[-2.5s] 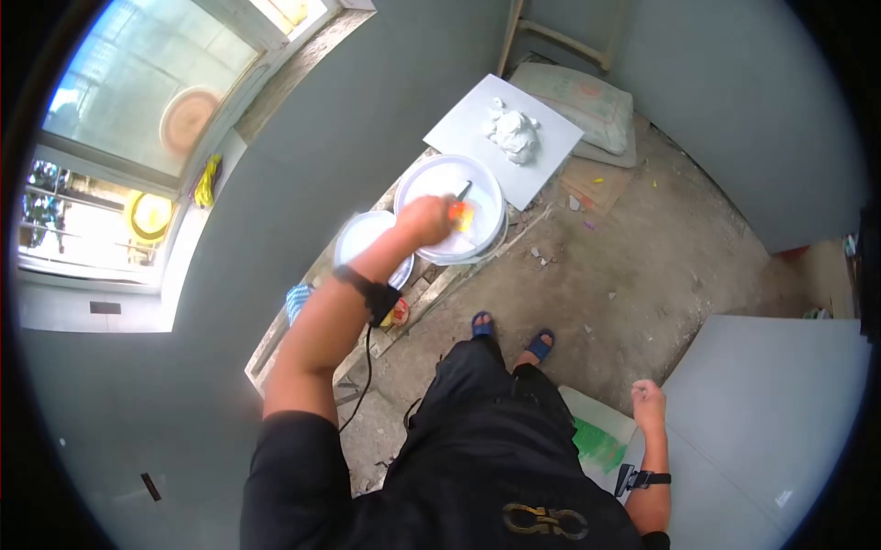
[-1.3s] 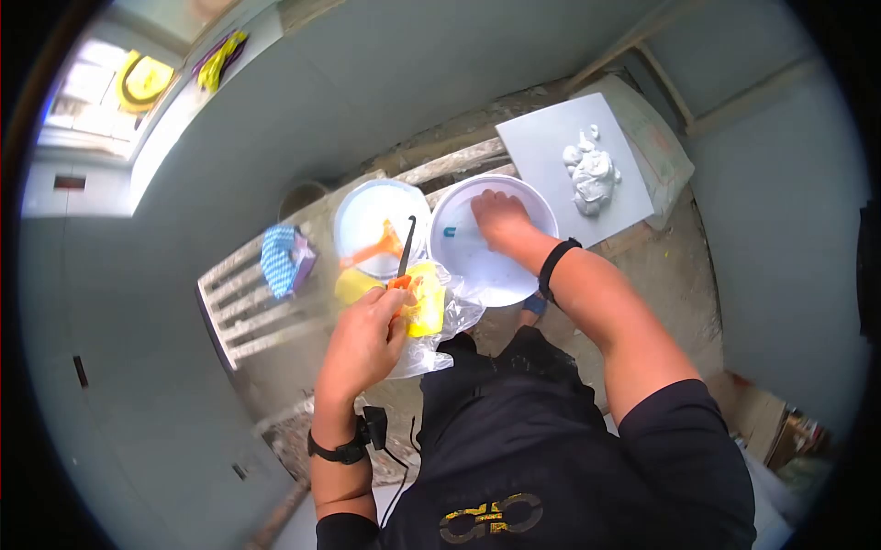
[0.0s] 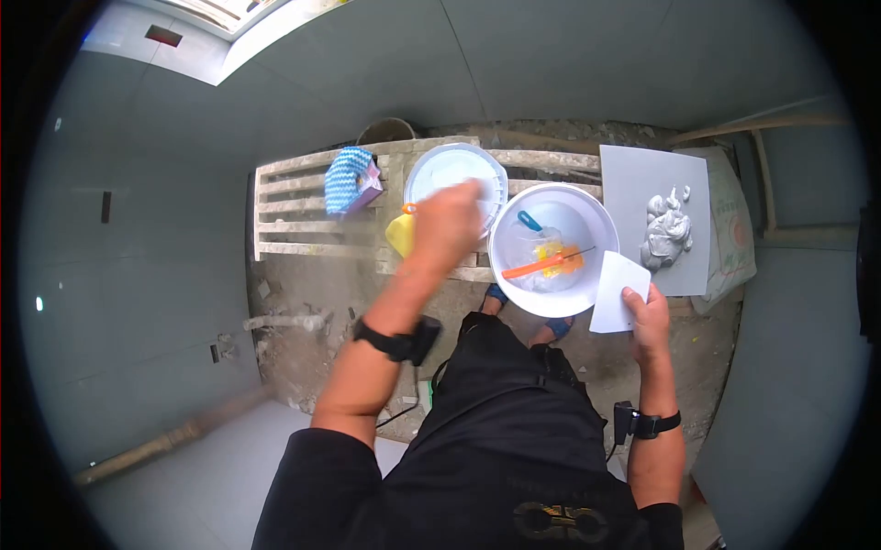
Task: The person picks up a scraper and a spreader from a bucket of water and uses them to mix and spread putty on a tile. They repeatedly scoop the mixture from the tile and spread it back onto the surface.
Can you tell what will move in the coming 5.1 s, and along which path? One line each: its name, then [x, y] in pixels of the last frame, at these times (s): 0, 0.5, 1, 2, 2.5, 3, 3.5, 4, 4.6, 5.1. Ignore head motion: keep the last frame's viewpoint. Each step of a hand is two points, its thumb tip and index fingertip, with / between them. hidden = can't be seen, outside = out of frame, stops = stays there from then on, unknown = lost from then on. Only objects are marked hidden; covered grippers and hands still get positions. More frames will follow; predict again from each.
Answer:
white plastic scraper: [618, 291] [662, 300] [691, 306] [704, 267] [706, 278] [704, 289] [703, 261] [693, 236] [684, 253] [673, 267]
white plastic bucket: [553, 250] [553, 250] [551, 229] [526, 206] stops
orange hook tool with yellow spreader in clear bag: [551, 261] [551, 261] [555, 239] [539, 217] stops
left hand: [475, 204]/[477, 198] [495, 217]/[496, 197] [493, 211]/[490, 200] [604, 283]/[607, 257] [651, 290]/[648, 299] [689, 311]/[687, 321] [614, 280]/[622, 249] [612, 277]/[618, 249] [610, 278]/[615, 248] [616, 288]/[618, 243]
right hand: [625, 289]/[622, 277] [674, 307]/[674, 288] [698, 312]/[698, 299] [712, 268]/[709, 266] [726, 297]/[716, 276] [727, 314]/[720, 295] [707, 265]/[703, 266] [700, 257]/[697, 237] [702, 264]/[692, 255] [690, 280]/[680, 272]

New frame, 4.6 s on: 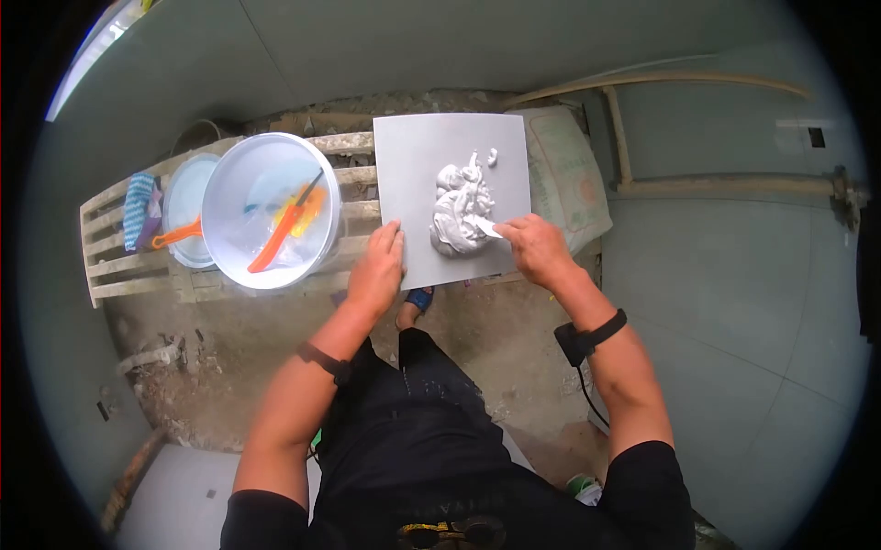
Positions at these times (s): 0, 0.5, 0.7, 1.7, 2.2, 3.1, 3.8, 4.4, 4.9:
white plastic scraper: [489, 228] [477, 246] [521, 227] [485, 205] [476, 220] [495, 191] [516, 198] [465, 210] [476, 227]
lump of white putty: [461, 212] [462, 215] [463, 217] [452, 213] [448, 214] [449, 209] [453, 214] [441, 216] [447, 219]
left hand: [398, 269]/[398, 234] [408, 279]/[400, 228] [405, 291]/[399, 238] stops
right hand: [515, 238]/[500, 229] [502, 258]/[487, 250] [533, 235]/[521, 222] [490, 220]/[488, 210] [496, 239]/[482, 223] [490, 214]/[487, 205] [527, 200]/[522, 191] [490, 230]/[472, 215] [505, 239]/[494, 228]

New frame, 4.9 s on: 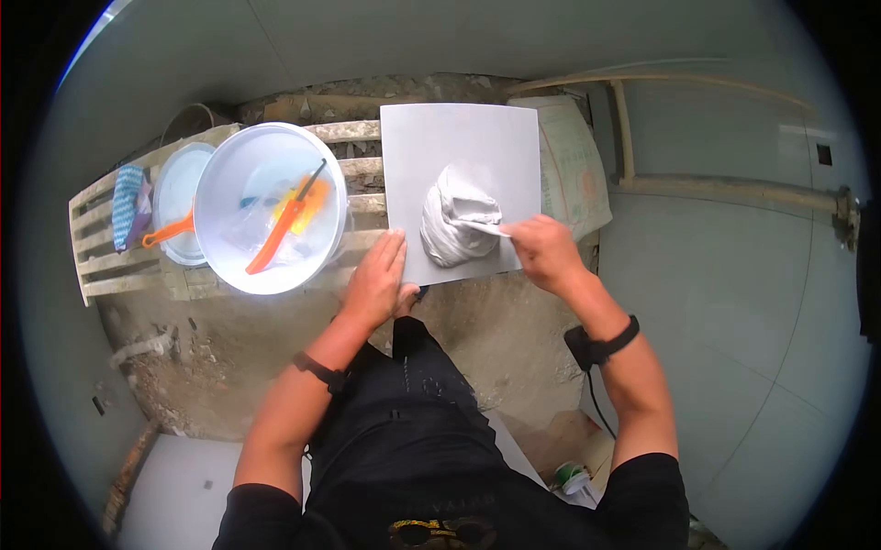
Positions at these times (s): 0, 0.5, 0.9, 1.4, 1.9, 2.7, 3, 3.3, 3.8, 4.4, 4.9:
white plastic scraper: [489, 228] [493, 227] [480, 216] [516, 226] [488, 197] [479, 211] [484, 268] [490, 177] [462, 191] [455, 280] [499, 174]
lump of white putty: [458, 219] [458, 213] [452, 211] [456, 211] [451, 204] [449, 208] [455, 211] [447, 197] [436, 202] [450, 204] [450, 180]
left hand: [410, 291]/[403, 246] [412, 289]/[406, 243] [411, 289]/[404, 247] [411, 288]/[403, 246] [412, 284]/[405, 242] [409, 282]/[401, 241] [411, 287]/[404, 247] [410, 287]/[404, 247] [409, 289]/[402, 248] [401, 288]/[394, 263] [399, 289]/[393, 268]
right hand: [518, 242]/[507, 231] [492, 234]/[487, 232] [494, 242]/[482, 226] [530, 231]/[525, 225] [497, 203]/[490, 195] [517, 219]/[502, 214] [497, 264]/[492, 259] [494, 202]/[489, 183] [487, 210]/[472, 195] [462, 288]/[463, 277] [489, 209]/[488, 191]

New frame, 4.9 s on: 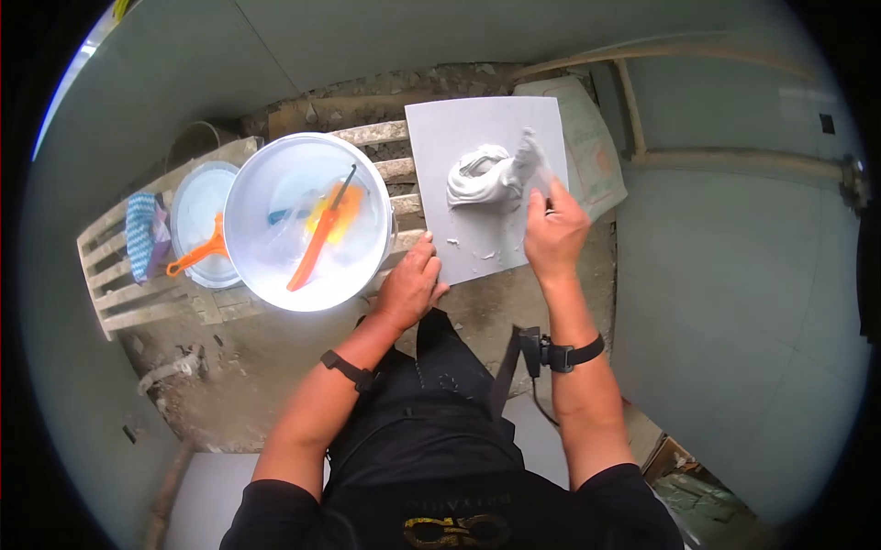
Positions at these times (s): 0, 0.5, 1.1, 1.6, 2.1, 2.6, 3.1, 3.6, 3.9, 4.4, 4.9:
white plastic scraper: [535, 168] [498, 181] [514, 245] [500, 173] [499, 188] [525, 167] [508, 203] [542, 206] [490, 244] [532, 169] [504, 157]
left hand: [441, 287]/[434, 267] [441, 288]/[434, 271] [442, 285]/[442, 263] [442, 286]/[441, 262] [443, 282]/[440, 258] [443, 286]/[438, 240] [444, 286]/[437, 245] [441, 287]/[434, 250] [444, 284]/[435, 262] [443, 288]/[434, 269] [435, 277]/[436, 233]
right hand: [529, 203]/[526, 185] [518, 202]/[501, 189] [521, 249]/[519, 249] [522, 198]/[512, 178] [523, 200]/[513, 193] [532, 170]/[531, 167] [539, 217]/[529, 211] [561, 213]/[560, 210] [494, 251]/[490, 253] [544, 191]/[545, 174] [507, 185]/[506, 186]

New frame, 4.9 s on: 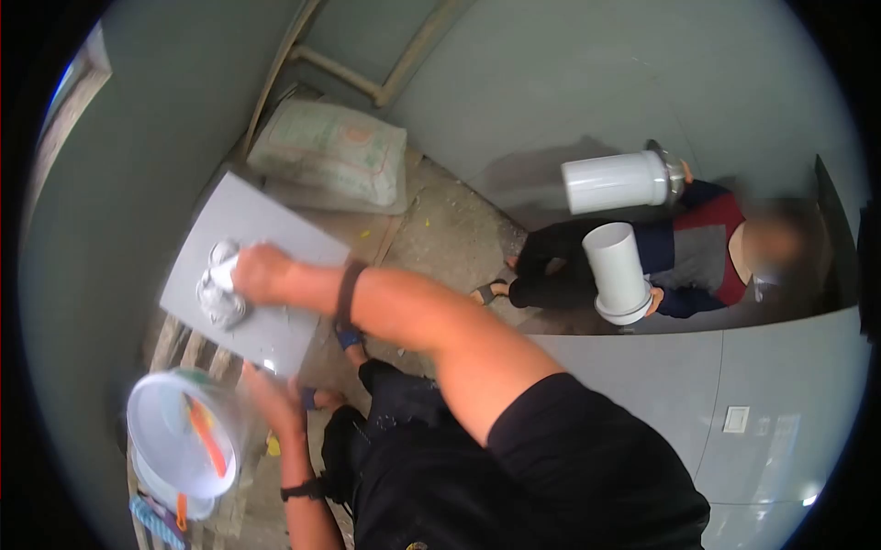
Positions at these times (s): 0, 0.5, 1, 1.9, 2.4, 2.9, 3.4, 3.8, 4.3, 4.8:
white plastic scraper: [227, 272] [303, 257] [226, 286] [219, 310] [273, 258] [271, 335] [226, 275] [222, 300] [313, 265] [229, 291]
lump of white putty: [220, 286] [242, 283] [222, 300] [225, 310] [239, 304] [249, 299] [211, 306] [216, 307] [251, 282] [220, 298]
left hand: [290, 380]/[252, 360] [297, 381]/[264, 370] [297, 381]/[270, 376] [296, 384]/[268, 377] [297, 382]/[270, 377] [297, 382]/[276, 383] stops
right hand: [247, 286]/[249, 285] [314, 250]/[312, 250] [254, 281]/[251, 281] [230, 283]/[230, 284] [290, 247]/[280, 247] [275, 341]/[277, 338] [238, 285]/[238, 276] [246, 300]/[244, 296] [323, 261]/[323, 262] [252, 296]/[233, 290]

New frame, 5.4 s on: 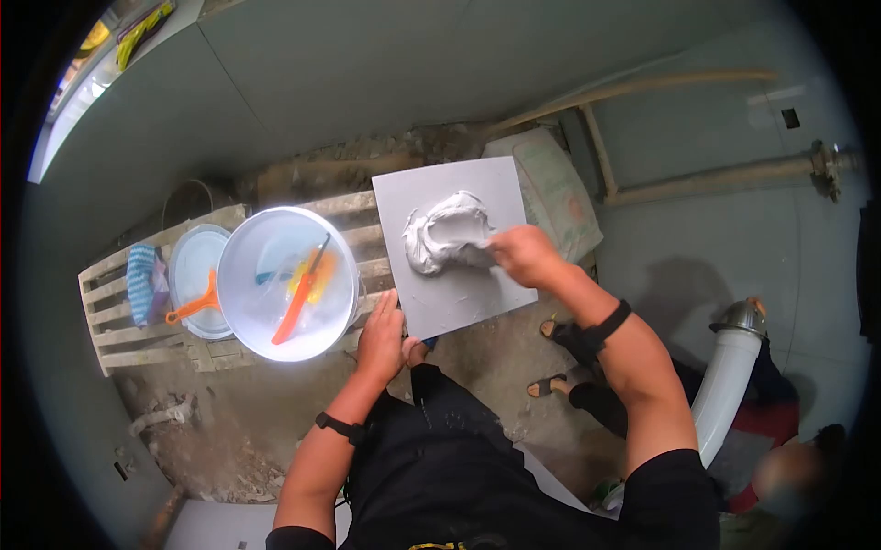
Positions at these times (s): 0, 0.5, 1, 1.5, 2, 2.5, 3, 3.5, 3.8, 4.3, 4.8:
white plastic scraper: [478, 252] [473, 224] [449, 231] [501, 275] [441, 207] [435, 216] [488, 214] [458, 247] [501, 264] [436, 281] [448, 245]
lump of white putty: [447, 234] [440, 235] [432, 238] [442, 242] [427, 234] [426, 232] [438, 235] [423, 245] [437, 246] [434, 246] [431, 224]
right hand: [497, 255]/[494, 251] [485, 229]/[491, 229] [481, 242]/[479, 242] [513, 278]/[512, 284] [463, 234]/[460, 224] [453, 236]/[455, 234] [500, 210]/[497, 211] [473, 269]/[465, 257] [522, 271]/[523, 265] [438, 282]/[438, 286] [452, 271]/[448, 257]

